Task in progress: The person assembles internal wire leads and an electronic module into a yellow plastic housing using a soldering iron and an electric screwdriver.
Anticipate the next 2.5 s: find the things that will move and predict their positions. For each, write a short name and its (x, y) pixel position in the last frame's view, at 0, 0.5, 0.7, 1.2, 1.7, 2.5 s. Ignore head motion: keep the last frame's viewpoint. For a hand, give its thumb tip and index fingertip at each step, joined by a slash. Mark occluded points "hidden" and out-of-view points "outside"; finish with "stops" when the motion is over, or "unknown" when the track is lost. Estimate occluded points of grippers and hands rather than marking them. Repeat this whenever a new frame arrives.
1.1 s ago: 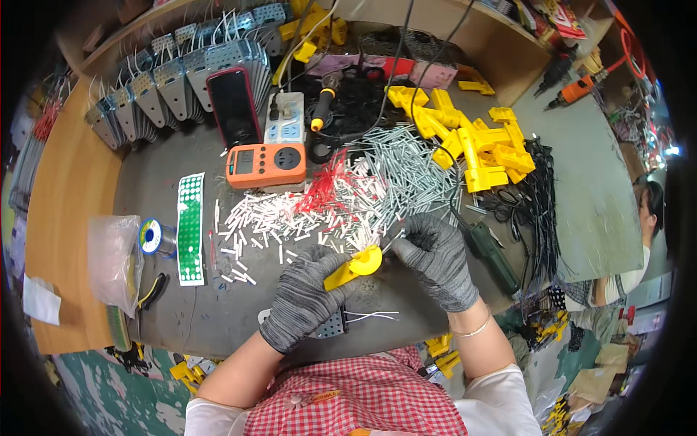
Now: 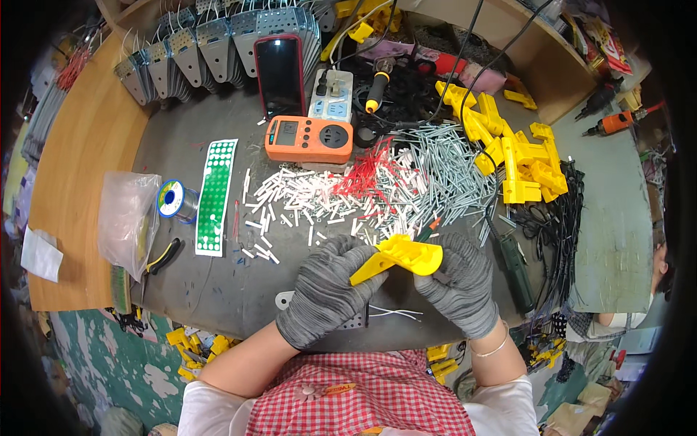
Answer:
yellow plastic housing with handle: (401, 256) (399, 246) (401, 249) (412, 269) (390, 294) (377, 291)
dark green electric screwdriver: (515, 270) (515, 270) (515, 270) (515, 270) (515, 270) (495, 279)
left hand: (382, 278)/(373, 249) (383, 282)/(373, 248) (383, 285)/(373, 254) (373, 333)/(378, 265) (369, 330)/(382, 268) (353, 328)/(366, 272)
right hand: (419, 270)/(425, 251) (390, 271)/(397, 253) (394, 281)/(397, 262) (436, 293)/(432, 267) (412, 320)/(407, 297) (516, 260)/(500, 252)

